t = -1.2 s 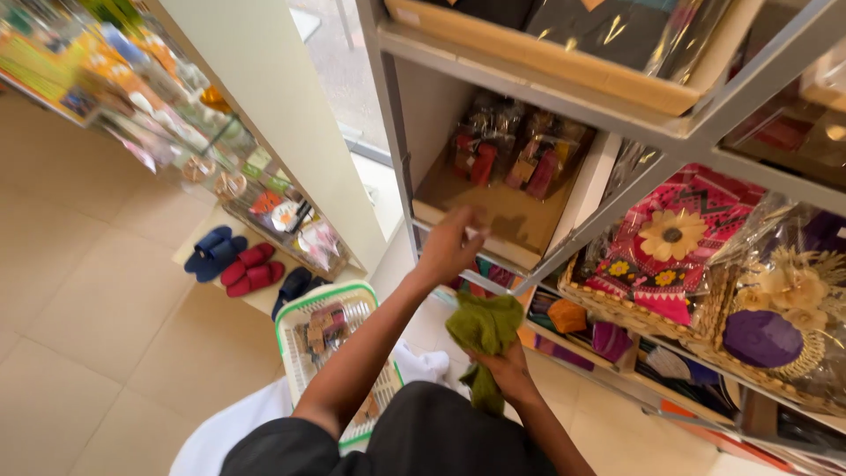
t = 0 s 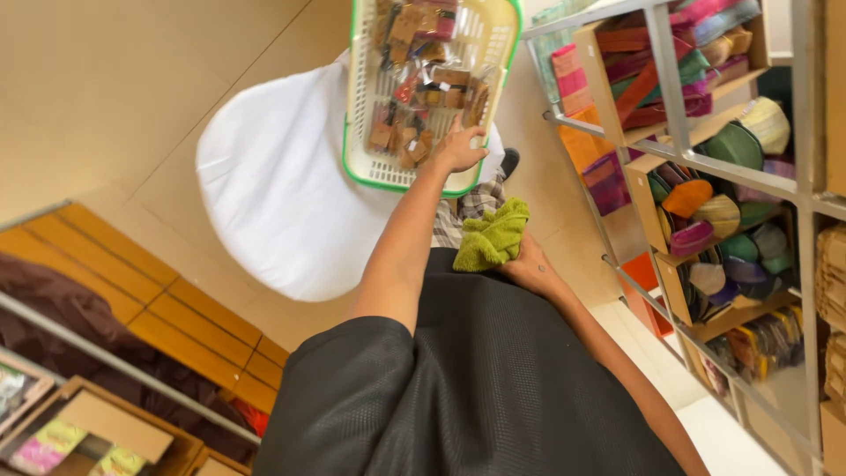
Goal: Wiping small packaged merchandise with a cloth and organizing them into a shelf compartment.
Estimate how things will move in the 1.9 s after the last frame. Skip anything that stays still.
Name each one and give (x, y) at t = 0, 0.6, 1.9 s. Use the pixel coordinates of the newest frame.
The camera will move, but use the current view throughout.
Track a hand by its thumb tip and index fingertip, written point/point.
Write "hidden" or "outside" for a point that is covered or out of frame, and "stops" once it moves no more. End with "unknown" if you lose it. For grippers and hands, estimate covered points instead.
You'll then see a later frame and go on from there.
green cloth: (492, 237) (508, 223) (640, 152)
clear packet of small brown items: hidden (412, 156) (513, 231)
left hand: (484, 151)/(480, 135) (416, 160)/(401, 145) (494, 230)/(499, 181)
right hand: (487, 256)/(495, 219) (495, 245)/(518, 206) (629, 160)/(630, 129)

